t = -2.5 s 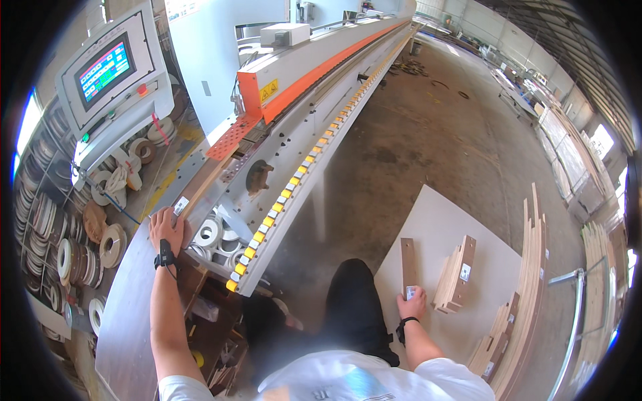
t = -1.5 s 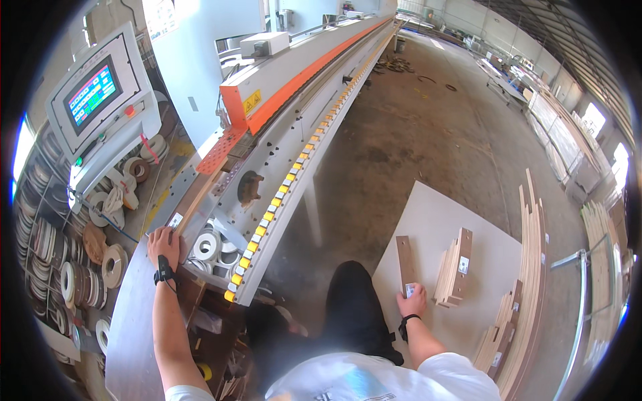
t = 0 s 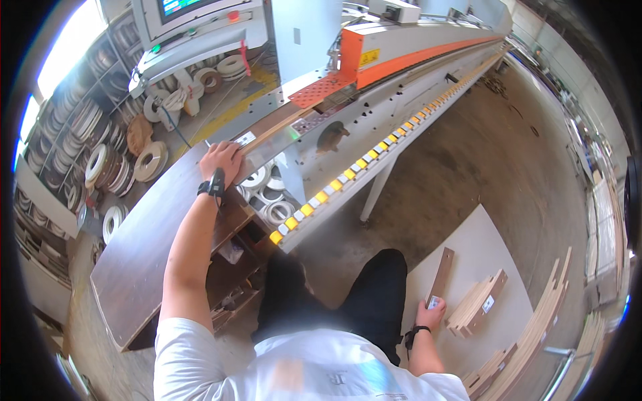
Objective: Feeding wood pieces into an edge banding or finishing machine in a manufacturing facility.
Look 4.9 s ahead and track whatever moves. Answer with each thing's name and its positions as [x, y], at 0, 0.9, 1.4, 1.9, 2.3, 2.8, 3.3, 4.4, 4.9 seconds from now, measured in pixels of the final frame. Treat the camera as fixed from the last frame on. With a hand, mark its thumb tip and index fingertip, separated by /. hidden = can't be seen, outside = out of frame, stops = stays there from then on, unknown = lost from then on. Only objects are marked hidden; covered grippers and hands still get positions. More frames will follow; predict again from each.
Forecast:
brown wood strip with label: [269, 123] [303, 104] hidden hidden hidden hidden hidden hidden hidden
brown wood strip with label: [440, 279] [439, 278] [440, 278] [451, 278] [421, 270] [286, 133] [279, 117] [286, 118] [316, 101]
brown wood strip with label: hidden hidden hidden [467, 320] [467, 320] [467, 320] [457, 286] [448, 272] [453, 276]
left hand: [239, 149]/[239, 144] [282, 125]/[283, 116] [265, 141]/[268, 137] [364, 271]/[376, 255] [360, 269]/[366, 254] [256, 158]/[254, 151] [252, 136]/[251, 130] [262, 135]/[265, 128] [288, 117]/[289, 106]
right hand: [424, 299]/[439, 297] [423, 302]/[436, 299] [424, 298]/[436, 298] [425, 278]/[441, 259] [389, 287]/[404, 267] [413, 301]/[413, 302] [426, 296]/[436, 294] [424, 299]/[433, 297] [421, 299]/[433, 296]

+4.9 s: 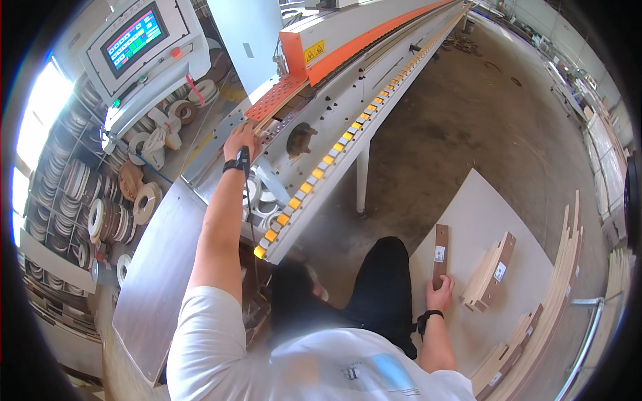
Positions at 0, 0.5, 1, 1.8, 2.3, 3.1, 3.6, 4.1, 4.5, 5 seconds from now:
brown wood strip with label: [440, 257] [465, 277] [455, 355] [302, 171] [243, 139] [239, 142] [241, 138] [237, 142] [250, 130] [275, 118]
drilled wood strip with label: [500, 270] [500, 270] [500, 270] [500, 270] [500, 270] [481, 269] [476, 268] [476, 269] [478, 269] [477, 274]
left hand: [253, 133]/[251, 122] [247, 156]/[248, 147] [356, 285]/[360, 266] [259, 208]/[252, 193] [221, 166]/[221, 158] [226, 164]/[225, 155] [231, 161]/[227, 151] [225, 173]/[228, 160] [237, 155]/[239, 150] [262, 137]/[259, 124]
right hand: [431, 280]/[443, 274] [436, 281]/[449, 279] [401, 280]/[413, 260] [500, 269]/[507, 265] [496, 274]/[489, 273] [476, 272]/[468, 270] [471, 272]/[464, 271] [473, 273]/[465, 270] [473, 275]/[466, 273] [468, 279]/[464, 276]

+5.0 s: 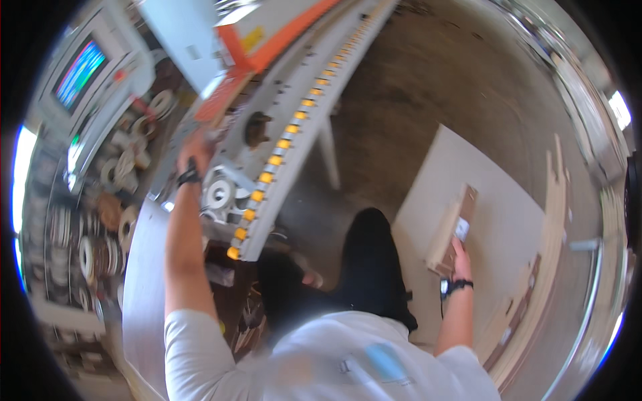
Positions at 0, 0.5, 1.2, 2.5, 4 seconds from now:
drilled wood strip with label: [461, 228] [461, 227] [407, 243] [189, 145] [214, 112]
drilled wood strip with label: hidden [451, 240] [451, 240] [456, 227] [453, 228]
left hand: [208, 140]/[203, 128] [190, 179]/[192, 171] [353, 266]/[355, 249] [183, 168]/[181, 159] [223, 132]/[213, 118]
right hand: [453, 234]/[449, 231] [460, 233]/[456, 239] [396, 235]/[394, 227] [450, 229]/[467, 223] [445, 239]/[459, 237]

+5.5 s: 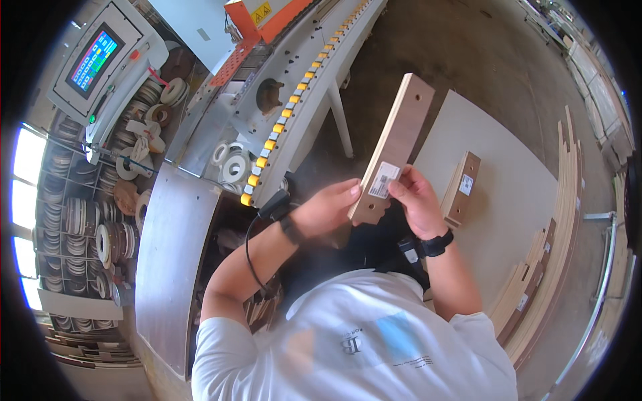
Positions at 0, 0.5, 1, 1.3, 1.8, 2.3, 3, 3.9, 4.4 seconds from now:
drilled wood strip with label: [393, 150] [280, 103] [299, 141] [308, 150] [237, 116] [219, 105] [219, 96] [234, 86] hidden
left hand: [358, 185]/[377, 186] [259, 151]/[254, 134] [271, 165]/[270, 151] [283, 176]/[284, 163] [219, 150]/[213, 140] [205, 127]/[205, 126] [221, 129]/[212, 128] [228, 112]/[220, 98] [241, 141]/[237, 126]
right hand: [390, 183]/[390, 170] [410, 184]/[413, 171] [325, 171]/[321, 142] [307, 165]/[298, 137] [420, 146]/[428, 156] [458, 175]/[457, 176] [479, 191]/[482, 189] [457, 197]/[474, 197] [461, 187]/[470, 179]

